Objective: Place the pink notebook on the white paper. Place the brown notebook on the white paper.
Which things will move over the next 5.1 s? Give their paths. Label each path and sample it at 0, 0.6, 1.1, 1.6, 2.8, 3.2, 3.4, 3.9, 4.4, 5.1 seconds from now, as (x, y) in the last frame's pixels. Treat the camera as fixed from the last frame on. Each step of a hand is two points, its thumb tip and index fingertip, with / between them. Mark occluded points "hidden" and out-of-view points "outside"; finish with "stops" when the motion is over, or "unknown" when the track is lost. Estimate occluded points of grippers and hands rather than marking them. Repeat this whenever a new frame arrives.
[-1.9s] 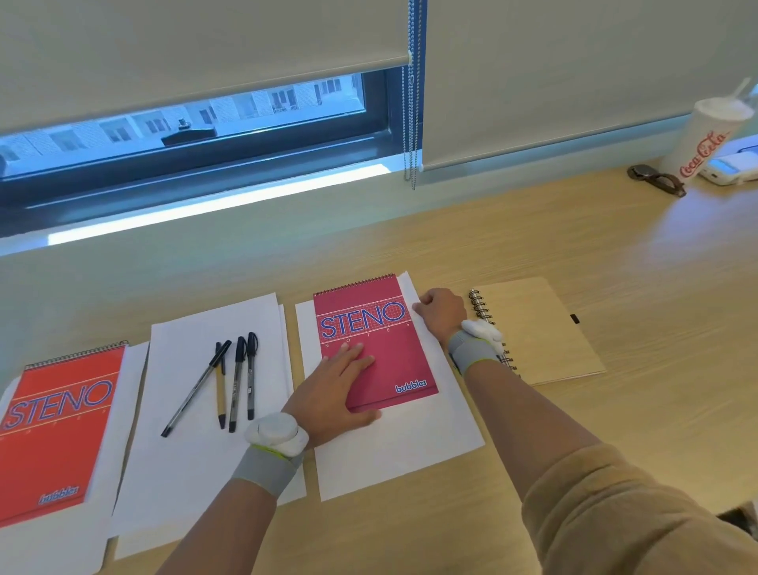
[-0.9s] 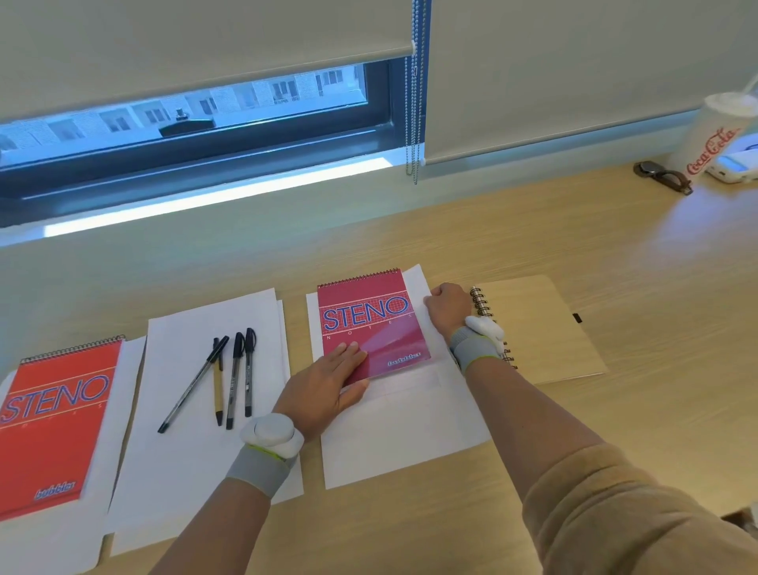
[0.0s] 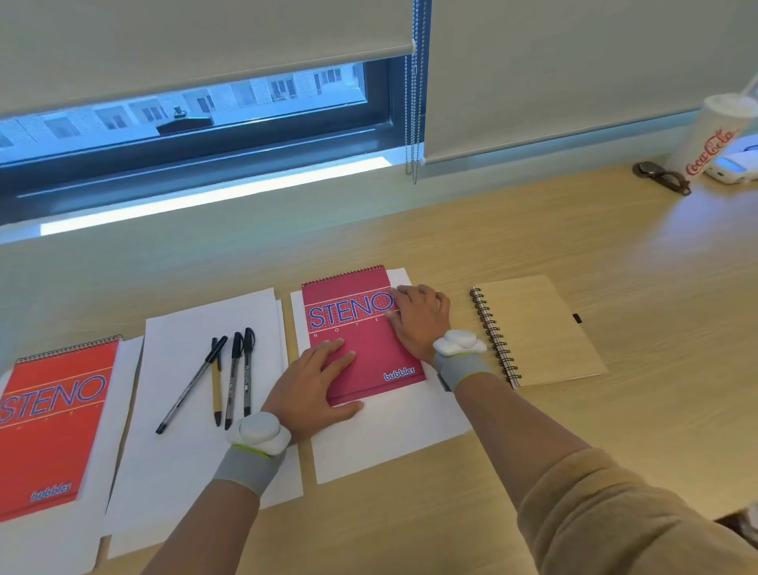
white paper sheet: (385, 411) (421, 416) stops
white paper sheet: (197, 410) (197, 410) (197, 410) (197, 410) (295, 369) (401, 314) (434, 281) (521, 212) (566, 187) (610, 169)
brown spiral notebook: (539, 330) (539, 330) (539, 330) (539, 330) (539, 330) (539, 330) (539, 330) (539, 330) (505, 315) (486, 283)
black capped pen: (192, 384) (192, 384) (192, 384) (168, 406) (225, 350) (226, 377) stops
black capped pen: (232, 379) (232, 379) (232, 379) (212, 372) (238, 351) (256, 362) stops
black capped pen: (248, 372) (248, 372) (248, 372) (244, 361) (249, 345) (286, 330) (282, 359) stops
tan pen with black tip: (217, 382) (217, 382) (210, 367) (204, 354) (234, 347) (243, 370) stops
left hand: (365, 401)/(354, 349) (289, 356)/(287, 341) (235, 373)/(227, 355) (254, 378)/(224, 353) (246, 370)/(234, 344) (294, 355)/(293, 331) (344, 349)/(350, 327) (440, 362)/(457, 346) (494, 369)/(478, 338) (451, 349)/(460, 305)
right hand: (390, 307)/(394, 287) (455, 294)/(463, 277) (442, 306)/(456, 289) (289, 369)/(286, 367) (357, 300)/(351, 278) (452, 258)/(461, 250) (485, 243)/(494, 238) (579, 228)/(572, 226) (618, 206)/(615, 199) (668, 198)/(666, 190)

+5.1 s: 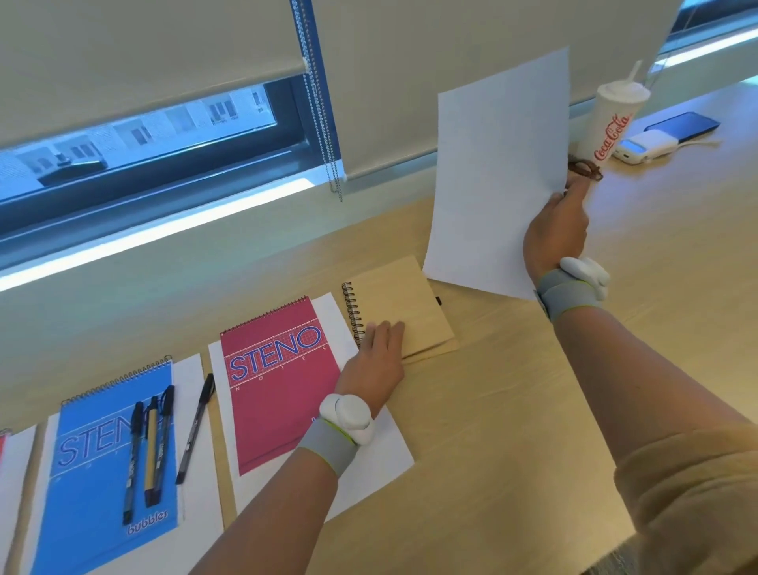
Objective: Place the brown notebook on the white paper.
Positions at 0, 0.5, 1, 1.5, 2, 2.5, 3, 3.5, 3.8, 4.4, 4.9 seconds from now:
white paper sheet: (497, 178) (473, 171) (479, 157) (442, 290) (455, 318) (442, 367) (438, 356) stops
brown spiral notebook: (399, 311) (397, 311) (392, 305) (368, 297) (394, 300) (406, 325) stops
left hand: (388, 376)/(390, 329) (378, 350)/(413, 294) (402, 344)/(397, 294) (379, 351)/(384, 294) (402, 350)/(391, 302) (364, 366)/(370, 334) (347, 366)/(320, 339) (350, 365)/(319, 334) (385, 358)/(357, 318) (418, 367)/(388, 326) (406, 359)/(389, 324)
right hand: (566, 195)/(565, 186) (549, 184)/(547, 175) (553, 178)/(553, 166) (495, 256)/(494, 250) (483, 277)/(484, 271) (436, 281)/(439, 251) (375, 332)/(380, 305) (375, 333)/(379, 304) (428, 291)/(436, 279) (451, 298)/(457, 280) (434, 311)/(448, 289)

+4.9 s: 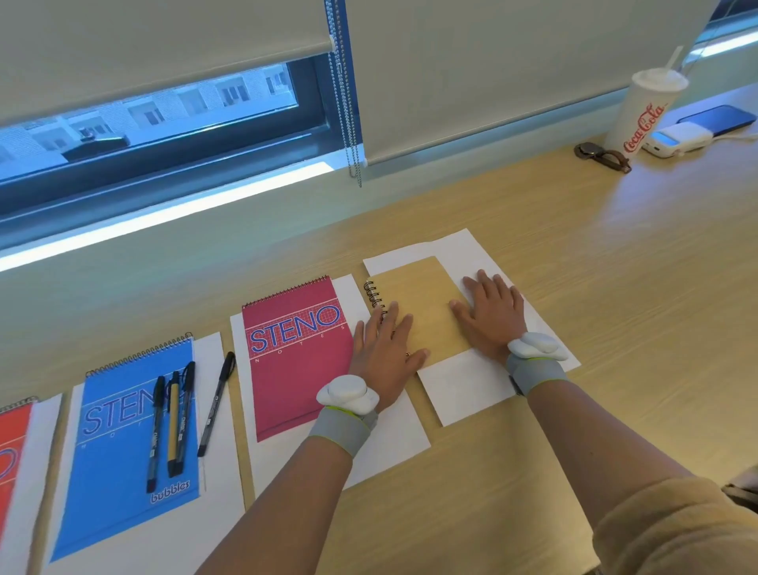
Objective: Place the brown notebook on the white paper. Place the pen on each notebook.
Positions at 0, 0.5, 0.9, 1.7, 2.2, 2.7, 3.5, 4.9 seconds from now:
black capped pen: (155, 433) (155, 433) (155, 433) (155, 433) (155, 433) (155, 433) (151, 432) (141, 417)
black capped pen: (185, 415) (185, 415) (185, 415) (141, 441) (133, 445) (140, 450) (156, 439) (138, 440)
black capped pen: (216, 403) (216, 403) (178, 436) (16, 473) outside outside stops
left hand: (425, 345)/(409, 310) (222, 368)/(227, 354) (219, 401)/(211, 410) (77, 456)/(77, 462) (11, 496)/(6, 506) (66, 464)/(68, 465) (159, 433)/(148, 453) (143, 423)/(141, 436)
right hand: (454, 300)/(469, 278) (344, 318)/(336, 311) (261, 372)/(255, 376) (187, 411)/(180, 405) (165, 424)/(174, 404) (171, 425)/(186, 412) (205, 398)/(203, 395) (195, 381)/(204, 375)

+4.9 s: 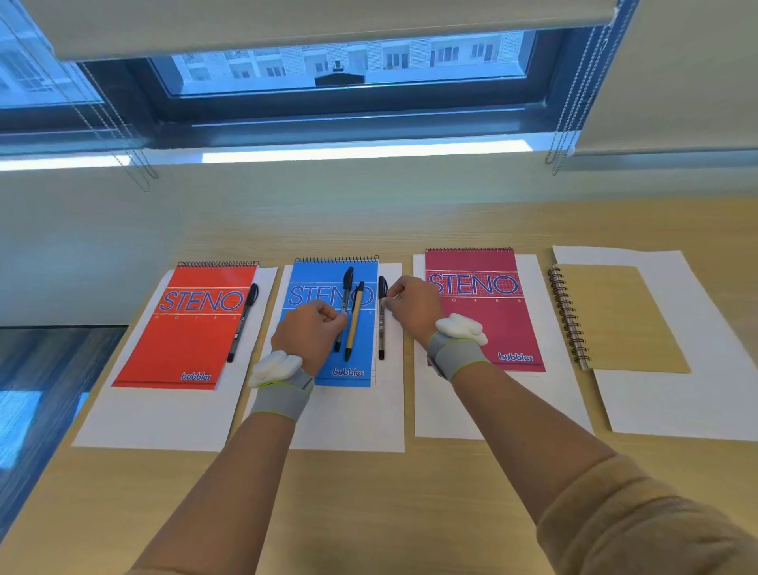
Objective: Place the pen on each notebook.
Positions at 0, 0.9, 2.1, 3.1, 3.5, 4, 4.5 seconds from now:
black capped pen: (343, 306) (511, 286) (530, 308) (533, 315) stops
black capped pen: (381, 318) (440, 306) stops
tan pen with black tip: (354, 320) (354, 320) (354, 320) (354, 320) (354, 320) (354, 320) (366, 294)
left hand: (344, 312)/(339, 321) (450, 331)/(454, 314) (448, 335)/(453, 326) (456, 345)/(454, 320) (456, 347)/(454, 321) (388, 313)/(394, 300) (361, 318)/(361, 301)
right hand: (385, 295)/(389, 294) (506, 266)/(501, 274) (528, 291)/(536, 277) (551, 308)/(564, 286) (545, 309)/(544, 297) stops

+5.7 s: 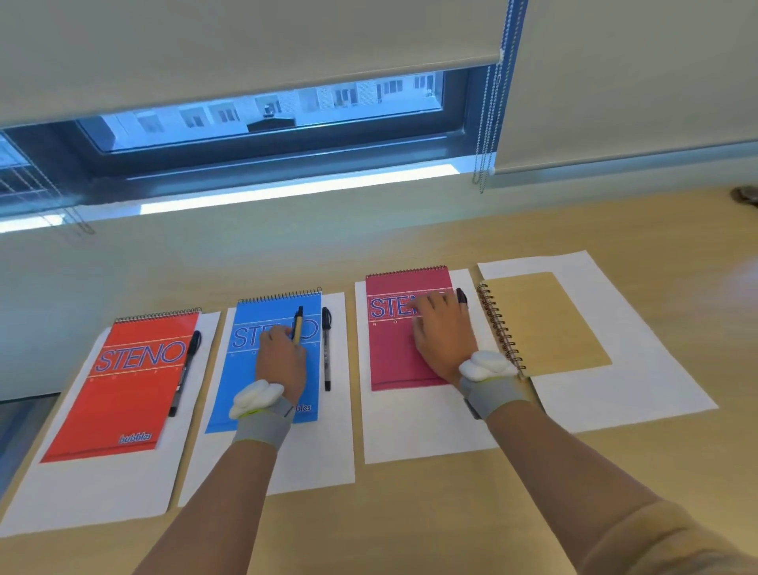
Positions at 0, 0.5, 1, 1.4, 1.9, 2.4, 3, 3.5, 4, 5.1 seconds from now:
tan pen with black tip: (297, 332) (371, 314) (465, 282) (586, 293) (590, 307) (593, 304) (598, 318) stops
left hand: (295, 344)/(287, 334) (371, 312)/(370, 297) (415, 321)/(417, 293) (437, 335)/(442, 315) (435, 346)/(442, 327) (427, 346)/(432, 326) (399, 355)/(392, 325) (386, 360)/(382, 332) (321, 362)/(288, 344) (274, 364)/(255, 351)
right hand: (418, 316)/(414, 306) (379, 304)/(373, 314) (455, 274)/(453, 276) (579, 290)/(581, 292) (596, 310)/(594, 303) (599, 312)/(602, 297) (495, 315)/(501, 292) stops

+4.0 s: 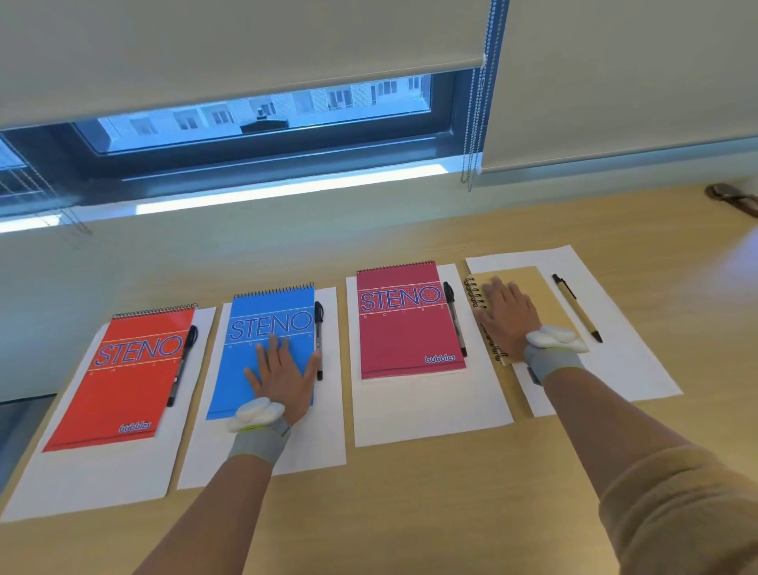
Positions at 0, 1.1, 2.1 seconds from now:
left hand: (313, 352)/(282, 336) (268, 355)/(250, 342) (259, 375)/(243, 350)
right hand: (478, 308)/(486, 285) (477, 307)/(486, 288) (403, 328)/(406, 299)

